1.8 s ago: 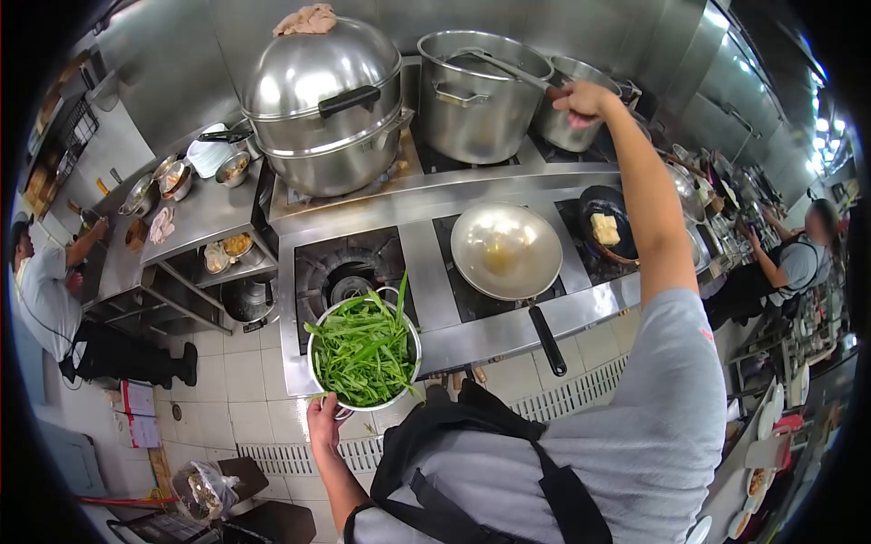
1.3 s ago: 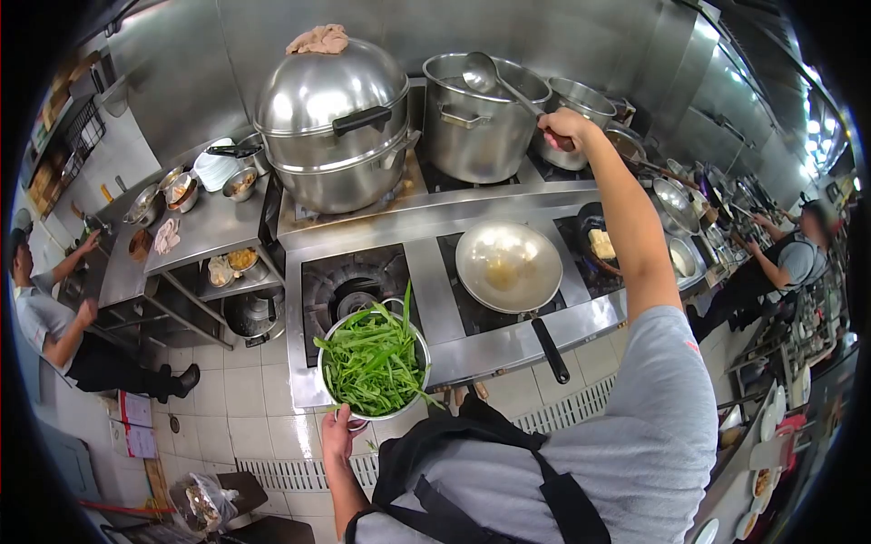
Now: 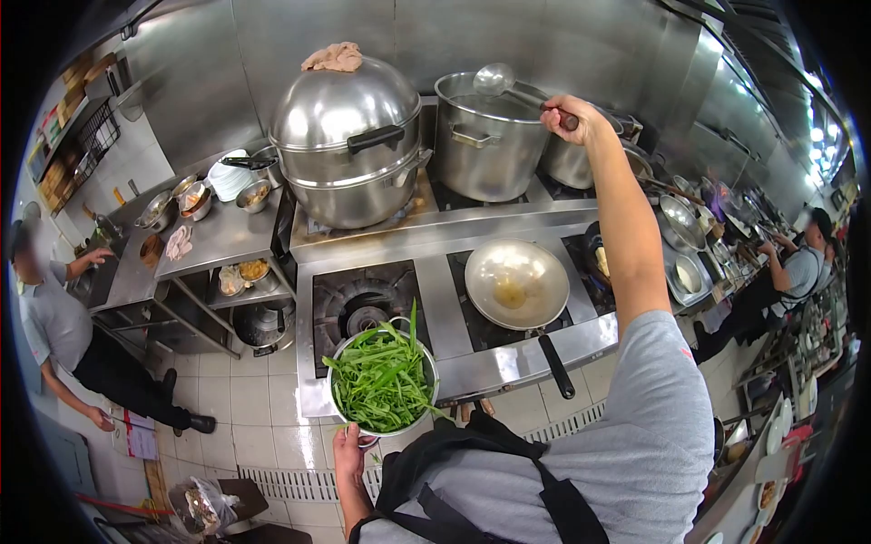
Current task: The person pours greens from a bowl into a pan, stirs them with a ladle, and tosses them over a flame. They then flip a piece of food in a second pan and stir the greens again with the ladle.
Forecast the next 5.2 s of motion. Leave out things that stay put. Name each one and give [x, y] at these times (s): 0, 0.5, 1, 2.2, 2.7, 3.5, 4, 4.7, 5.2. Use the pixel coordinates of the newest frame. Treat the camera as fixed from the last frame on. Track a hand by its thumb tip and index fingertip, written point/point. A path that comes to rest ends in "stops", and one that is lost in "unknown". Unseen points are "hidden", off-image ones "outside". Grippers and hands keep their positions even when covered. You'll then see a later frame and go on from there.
long steel ladle with wooden grip: [521, 95] [517, 106] [528, 102] [527, 95] [582, 162] [572, 354] [563, 352] [539, 374] [584, 341]
steel colander bowl: [384, 382] [381, 379] [376, 382] [373, 376] [365, 370] [526, 248] [513, 204] [471, 250] [543, 245]
bunch of leafy greens: [381, 378] [378, 376] [372, 377] [368, 372] [363, 348] [510, 272] stops
left hand: [353, 424]/[360, 424] [351, 424]/[358, 425] [346, 426]/[351, 427] [345, 423]/[351, 423] [326, 406]/[331, 409] [513, 258]/[508, 254] [484, 226]/[471, 230] [428, 245]/[419, 243] [508, 265]/[509, 264]
right hand: [545, 102]/[551, 110] [536, 117]/[539, 119] [547, 106]/[552, 112] [556, 96]/[559, 103] [632, 180]/[622, 188] [575, 403]/[571, 411] [558, 417]/[569, 410] [534, 442]/[544, 432] [605, 423]/[612, 397]

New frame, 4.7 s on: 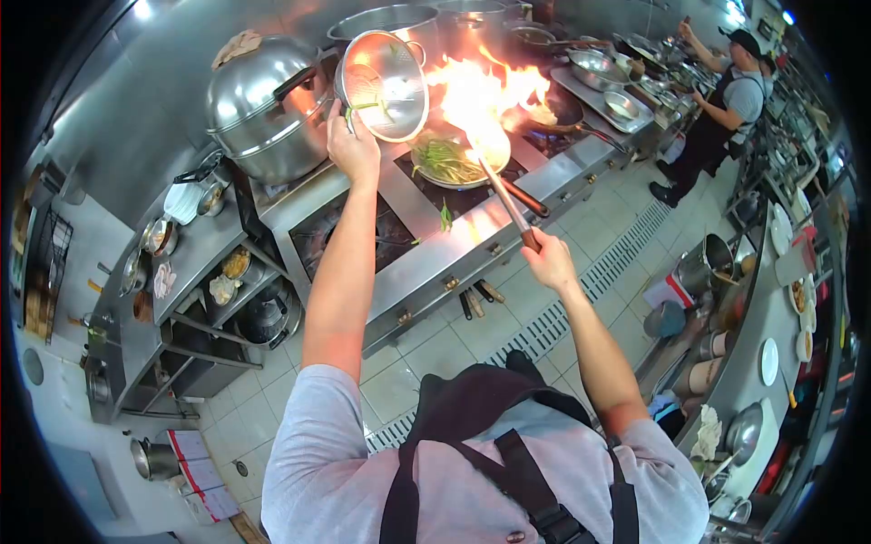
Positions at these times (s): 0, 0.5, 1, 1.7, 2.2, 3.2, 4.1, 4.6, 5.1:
long steel ladle with wooden grip: [498, 188] [520, 142] [601, 193] [670, 387] [681, 390] [577, 125] [524, 153] [540, 145] [561, 126]
steel colander bowl: [382, 87] [446, 83] [450, 96] [776, 409] [772, 429] hidden hidden hidden hidden
bunch of leafy greens: [446, 160] [446, 160] [446, 160] [446, 160] [446, 160] [446, 160] [460, 159] [464, 160] [471, 157]
silver frying pan with black handle: [460, 154] [460, 154] [460, 154] [460, 154] [460, 154] [460, 154] [469, 151] [469, 151] [477, 147]
left hand: [355, 109]/[350, 116] [432, 118]/[432, 117] [398, 100]/[393, 105] [759, 361]/[755, 365] [755, 351]/[750, 348] [441, 177]/[438, 182] [523, 194]/[525, 200] [517, 189]/[522, 195] [522, 193]/[529, 207]
right hand: [527, 252]/[531, 240] [581, 210]/[574, 185] [599, 278]/[591, 264] [644, 418]/[639, 424] [666, 423]/[662, 426] [636, 222]/[627, 210] [600, 171]/[586, 157] [614, 177]/[601, 158] [654, 139]/[636, 124]

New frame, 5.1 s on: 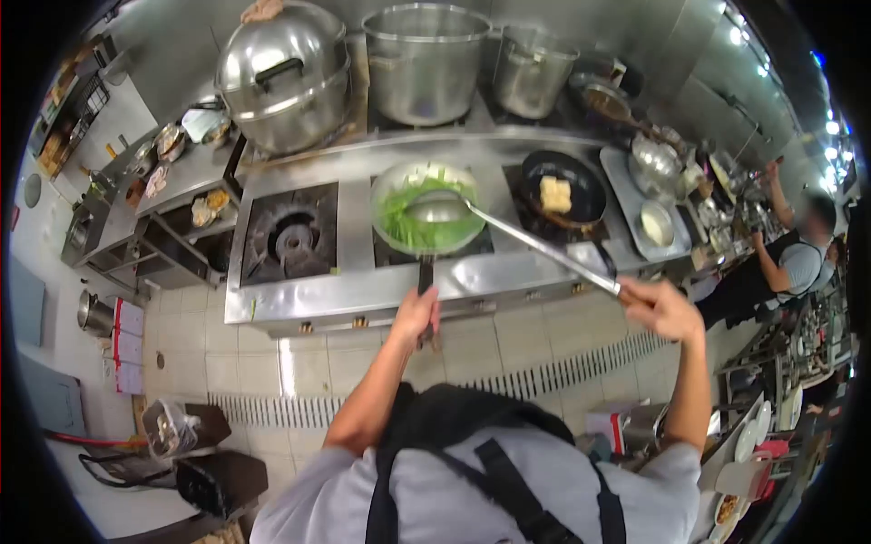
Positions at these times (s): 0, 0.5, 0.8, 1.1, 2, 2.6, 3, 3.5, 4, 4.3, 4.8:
long steel ladle with wooden grip: [517, 234] [516, 245] [533, 219] [527, 258] [479, 257] [464, 240] [494, 244] [502, 240] [528, 250] [525, 216] [515, 212]
bunch of leafy greens: [422, 215] [418, 212] [428, 152] [419, 206] [421, 205] [432, 207] [424, 208] [422, 208] [429, 222] [424, 172] [414, 159]
left hand: [436, 286]/[435, 305] [433, 290]/[430, 304] [446, 308]/[441, 320] [440, 290]/[437, 301] [425, 275]/[440, 291] [401, 362]/[404, 370] [423, 281]/[433, 291] [446, 272]/[449, 282] [444, 291]/[443, 316] [451, 299]/[448, 320] [443, 294]/[442, 315]
right hand: [632, 311]/[622, 278] [640, 292]/[620, 260] [658, 300]/[644, 260] [643, 337]/[634, 299] [545, 357]/[546, 325] [566, 299]/[547, 276] [574, 326]/[568, 293] [569, 327]/[567, 296] [658, 301]/[638, 269] [642, 277]/[625, 242] [628, 289]/[614, 249]

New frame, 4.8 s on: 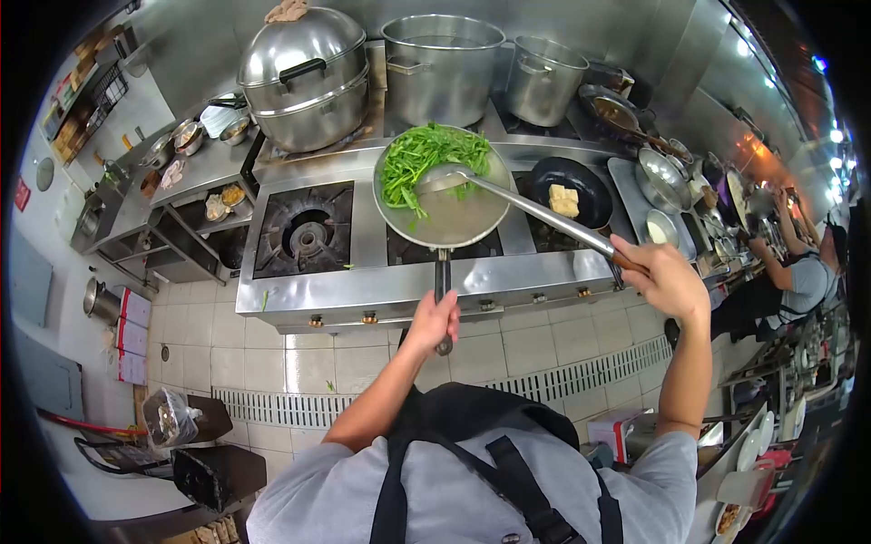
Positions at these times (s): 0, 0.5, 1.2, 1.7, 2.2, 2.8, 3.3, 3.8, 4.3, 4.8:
long steel ladle with wooden grip: [524, 205] [537, 216] [538, 242] [498, 242] [482, 236] [492, 218] [512, 214] [532, 204] [532, 219] [531, 220]
bunch of leafy greens: [429, 160] [440, 163] [436, 202] [431, 207] [429, 202] [430, 202] [436, 216] [437, 189] [442, 177] [448, 173]
silver frying pan with black handle: [442, 189] [449, 195] [441, 199] [437, 200] [436, 198] [434, 198] [437, 211] [444, 186] [454, 185] [457, 185]
left hand: [454, 286]/[452, 307] [457, 290]/[454, 312] [452, 269]/[451, 281] [443, 271]/[446, 281] [436, 282]/[439, 294] [437, 285]/[440, 296] [448, 281]/[447, 295] [457, 276]/[455, 295] [461, 276]/[457, 293] [466, 277]/[463, 294]
right hand: [630, 279]/[616, 241] [631, 289]/[619, 253] [632, 326]/[625, 288] [560, 324]/[558, 290] [536, 317]/[537, 285] [530, 300]/[534, 273] [600, 286]/[591, 257] [644, 270]/[628, 235] [629, 294]/[618, 258] [627, 300]/[618, 264]

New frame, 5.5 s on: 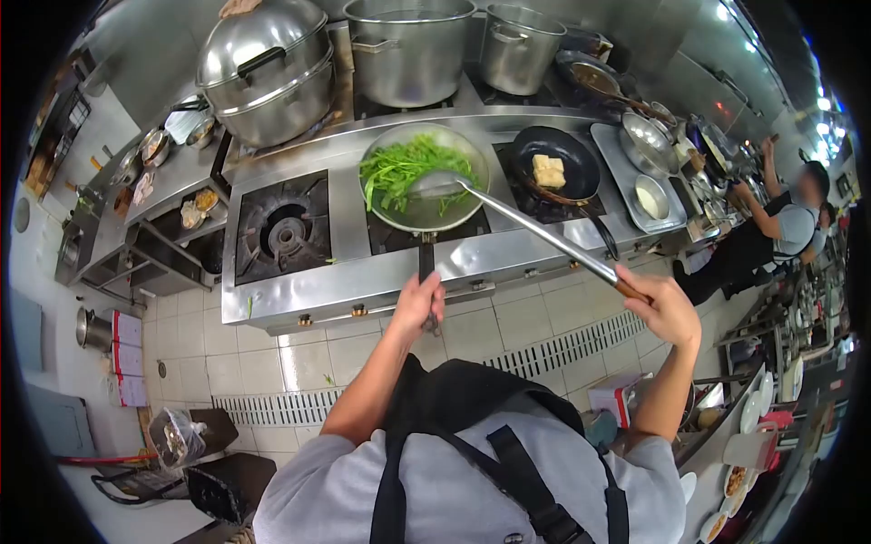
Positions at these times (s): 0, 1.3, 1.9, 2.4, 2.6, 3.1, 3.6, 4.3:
long steel ladle with wooden grip: [517, 218] [458, 215] [483, 221] [522, 222] [520, 195] [510, 211] [504, 218] [503, 231]
bunch of leafy greens: [410, 169] [410, 185] [410, 183] [411, 206] [412, 182] [416, 173] [420, 165] [404, 184]
silver frying pan with black handle: [425, 178] [411, 180] [411, 180] [419, 205] [423, 175] [426, 180] [429, 180] [418, 192]
left hand: [437, 273]/[436, 289] [347, 430]/[348, 441] [397, 298]/[412, 312] [432, 299]/[430, 316] [440, 263]/[441, 282] [442, 274]/[443, 289] [446, 284]/[447, 303] [433, 283]/[435, 297]
right hand: [629, 306]/[619, 270] [518, 284]/[532, 283] [545, 278]/[557, 277] [643, 259]/[627, 230] [635, 232]/[618, 204] [610, 264]/[599, 229] [593, 291]/[590, 259] [589, 318]/[588, 289]

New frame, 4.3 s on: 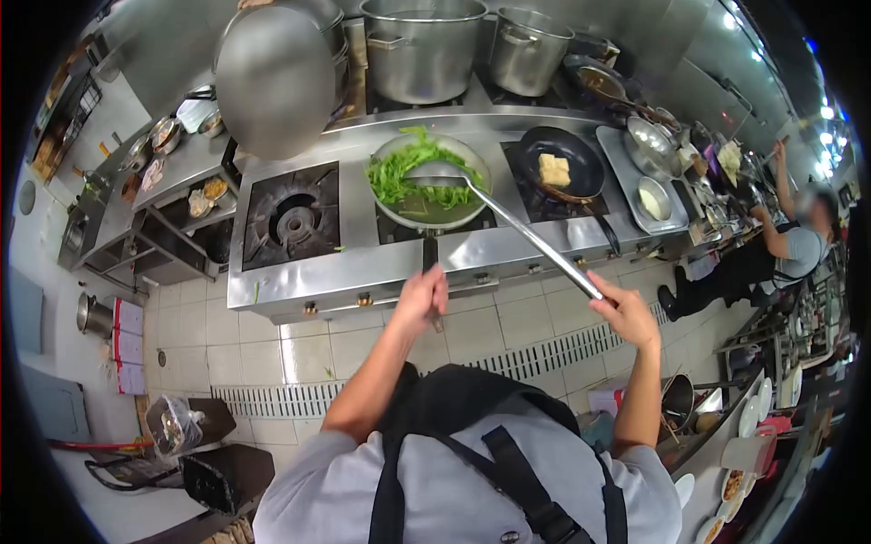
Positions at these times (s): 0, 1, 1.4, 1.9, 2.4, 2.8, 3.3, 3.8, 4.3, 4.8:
long steel ladle with wooden grip: [510, 220] [501, 209] [511, 159] [451, 6] outside [477, 61] [474, 202] [469, 220] [532, 209] [544, 172]
bunch of leafy greens: [415, 174] [422, 181] [422, 181] [422, 181] [422, 181] [422, 181] [422, 181] [424, 180] [439, 218] [440, 145]
silver frying pan with black handle: [429, 182] [426, 178] [426, 177] [426, 177] [426, 177] [426, 177] [426, 177] [426, 178] [439, 201] [449, 179]
left hand: [441, 268]/[442, 283] [425, 248]/[431, 260] [391, 225]/[389, 228] [330, 375]/[330, 380] [348, 431]/[350, 438] [335, 408]/[338, 413] [348, 391]/[350, 400] [424, 258]/[434, 266] [453, 283]/[451, 307] [468, 283]/[465, 303]
right hand: [591, 306]/[591, 278] [546, 309]/[554, 285] [550, 267]/[560, 240] [462, 20]/[468, 25] outside/[496, 7] [533, 81]/[527, 99] [498, 278]/[505, 249] [511, 296]/[510, 262] [644, 272]/[629, 240] [647, 230]/[627, 196]

